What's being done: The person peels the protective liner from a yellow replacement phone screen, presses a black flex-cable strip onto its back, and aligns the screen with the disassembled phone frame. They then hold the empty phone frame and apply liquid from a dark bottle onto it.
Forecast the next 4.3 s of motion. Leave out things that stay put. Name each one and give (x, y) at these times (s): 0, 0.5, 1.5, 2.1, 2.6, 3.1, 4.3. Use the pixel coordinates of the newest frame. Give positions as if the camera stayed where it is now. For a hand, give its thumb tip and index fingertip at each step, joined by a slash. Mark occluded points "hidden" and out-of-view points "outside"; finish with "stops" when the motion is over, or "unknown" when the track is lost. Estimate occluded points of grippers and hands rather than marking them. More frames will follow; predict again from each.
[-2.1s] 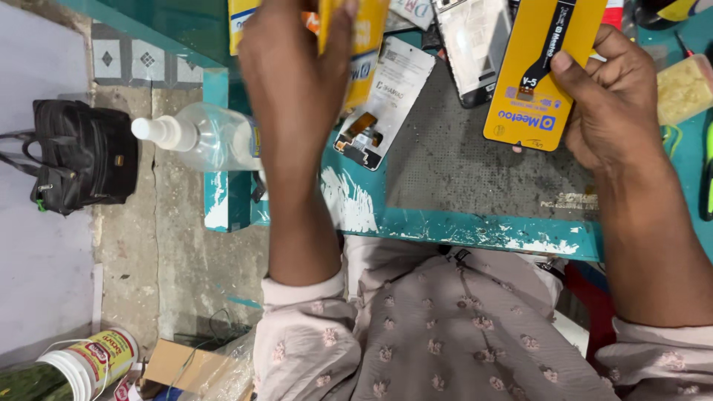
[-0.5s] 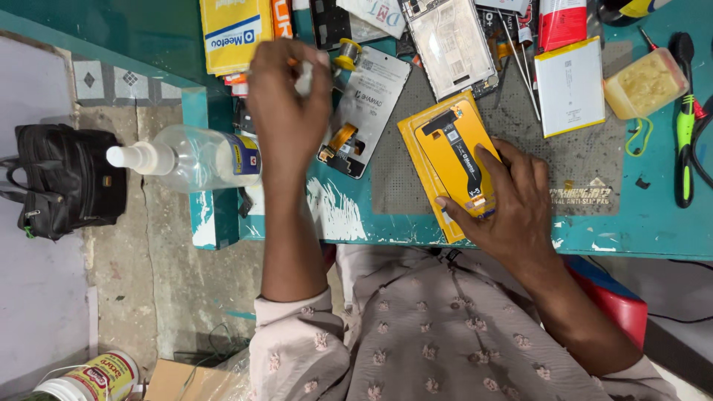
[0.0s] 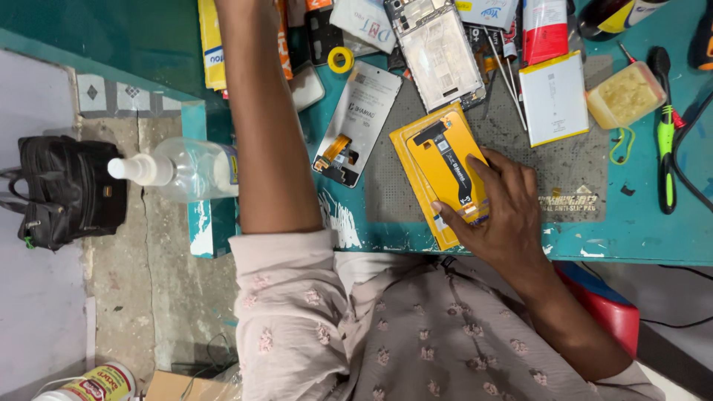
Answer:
yellow replacement phone screen: (448, 167) (449, 171) (458, 173) (455, 174) (450, 175) (444, 176) (458, 181)
yellow Meetoo screen sleeve: (429, 178) (429, 180) (445, 185) (441, 186) (437, 187) (432, 183) (443, 194)
left hand: outside (318, 6)/outside unknown
right hand: (438, 204)/(471, 158) (430, 212)/(465, 164) (477, 219)/(470, 182) (474, 223)/(465, 184) (466, 223)/(460, 185) (440, 217)/(463, 172) (472, 81)/(508, 21)

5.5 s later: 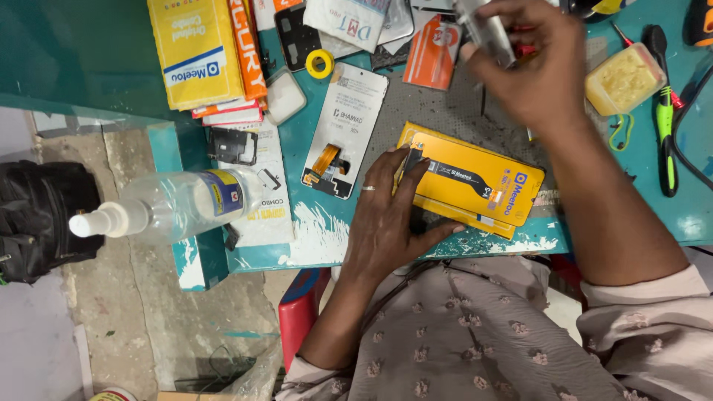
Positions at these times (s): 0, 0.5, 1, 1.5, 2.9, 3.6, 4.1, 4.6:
yellow replacement phone screen: (472, 179) (476, 175) (480, 173) (483, 174) (339, 123) (343, 121) (335, 127) (392, 144)
yellow Meetoo screen sleeve: (459, 197) (459, 195) (457, 206) (475, 210) (349, 157) (349, 159) (346, 145) (346, 145)
disassembled phone frame: (486, 28) (520, 38) (474, 50) (494, 53) (477, 52) (465, 63) (464, 64) (459, 22)
left hand: (462, 229)/(423, 160) (465, 228)/(424, 159) (469, 225)/(442, 162) (446, 208)/(481, 141) (366, 188)/(271, 153) (341, 178)/(269, 157) (348, 186)/(263, 170) (400, 222)/(313, 193)
right hand: (468, 50)/(481, 24) (530, 19)/(543, 24) (490, 67)/(500, 42) (493, 64)/(509, 40) (491, 70)/(497, 44) (486, 79)/(493, 51) (457, 79)/(471, 39) (460, 88)/(430, 52)

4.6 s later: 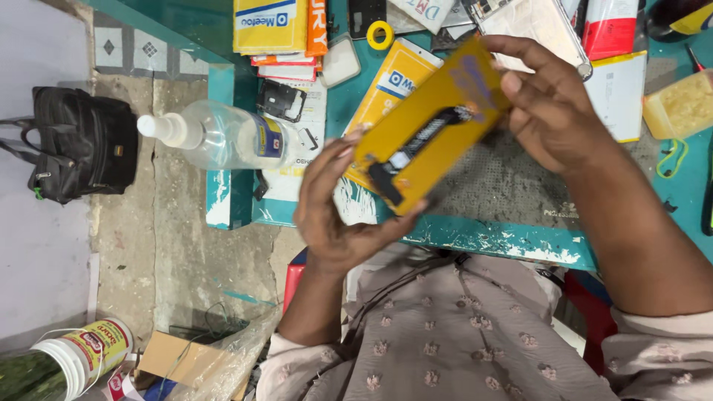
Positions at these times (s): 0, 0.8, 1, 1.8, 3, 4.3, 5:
yellow replacement phone screen: (431, 125) (533, 87) (532, 95) (549, 102) (553, 105) (551, 79) (538, 86)
left hand: (422, 202)/(348, 150) (433, 154)/(441, 125) (430, 149)/(437, 125) (445, 151)/(443, 149) (446, 136)/(440, 152) (433, 91)/(418, 72) (424, 81)/(410, 87)
right hand: (510, 85)/(487, 45) (589, 59)/(600, 21) (593, 64)/(604, 22) (604, 72)/(620, 22) (605, 86)/(586, 83) (613, 74)/(631, 20) (596, 76)/(599, 48)

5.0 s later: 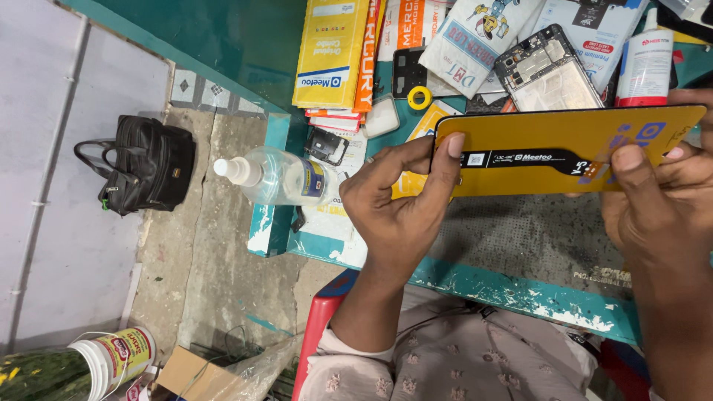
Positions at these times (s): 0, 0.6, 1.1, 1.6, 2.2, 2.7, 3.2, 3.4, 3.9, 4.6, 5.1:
yellow replacement phone screen: (564, 153) (558, 149) (557, 146) (562, 144) (562, 157) (550, 160) (537, 149) (529, 150) (523, 141) (531, 132) (531, 139)
left hand: (453, 142)/(440, 145) (445, 157)/(430, 134) (445, 158)/(430, 125) (454, 182)/(438, 130) (446, 182)/(448, 165) (419, 165)/(428, 169) (453, 166)/(421, 122) (451, 145)/(418, 118) (511, 154)/(415, 97) (534, 167)/(478, 146) (381, 120)/(327, 91)
right hand: (624, 147)/(628, 121) (619, 147)/(604, 144) (612, 137)/(603, 121) (622, 132)/(647, 93) (623, 141)/(646, 106) (615, 155)/(624, 106) (597, 147)/(622, 113) (588, 146)/(618, 113) (576, 148)/(615, 114) (574, 160)/(630, 134) (582, 153)/(631, 120)

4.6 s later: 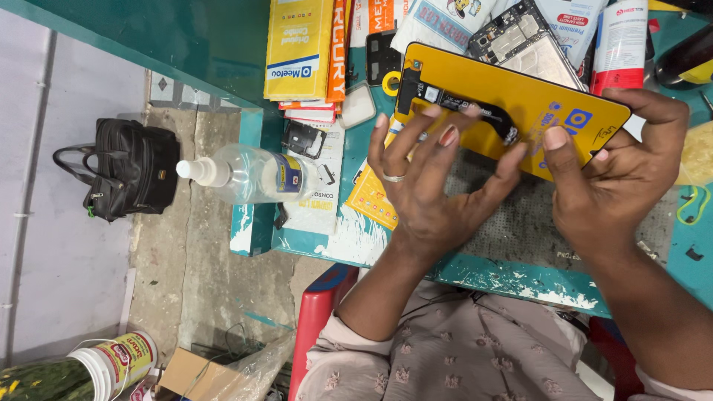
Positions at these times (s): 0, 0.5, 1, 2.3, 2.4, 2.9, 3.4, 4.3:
left hand: (515, 149)/(453, 131) (357, 110)/(300, 82) (348, 117)/(308, 92) (402, 128)/(326, 110) (399, 128)/(327, 107) (442, 144)/(327, 124) (400, 127)/(323, 100) (534, 157)/(472, 139)
right hand: (556, 139)/(612, 108) (563, 131)/(611, 94) (565, 128)/(610, 97) (572, 128)/(613, 88) (572, 129)/(615, 89) (570, 128)/(614, 91) (567, 128)/(611, 91) (560, 137)/(611, 106)

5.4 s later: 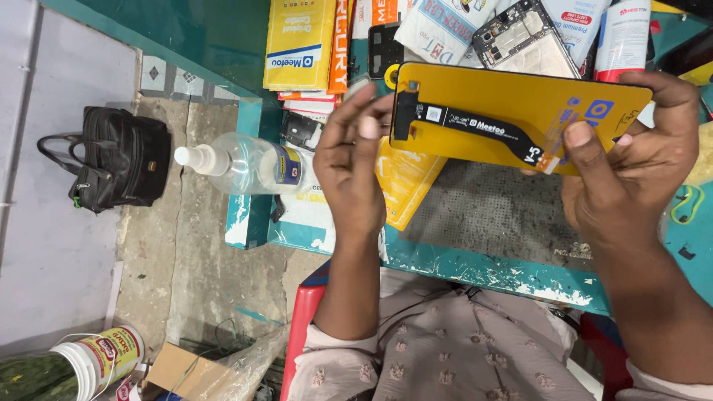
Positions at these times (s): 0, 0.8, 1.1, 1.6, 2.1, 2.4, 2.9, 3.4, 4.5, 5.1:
yellow replacement phone screen: (517, 119) (485, 161) (464, 135) (471, 140) (489, 88) (484, 133) (446, 157) (419, 164) (427, 158) (434, 162)
left hand: (372, 121)/(369, 87) (384, 171)/(373, 158) (371, 155)/(368, 140) (372, 146)/(378, 123) (353, 136)/(394, 125) (328, 136)/(396, 125) (370, 174)/(377, 161) (392, 219)/(363, 177) (442, 199)/(399, 142) (362, 193)/(364, 158)
right hand: (574, 130)/(616, 98) (555, 168)/(629, 138) (527, 181)/(596, 67) (538, 152)/(534, 148) (550, 141)/(553, 134) (514, 155)/(531, 142) (515, 154)/(503, 147) (487, 129)/(470, 113) (484, 147)/(471, 123) (465, 187)/(470, 129)

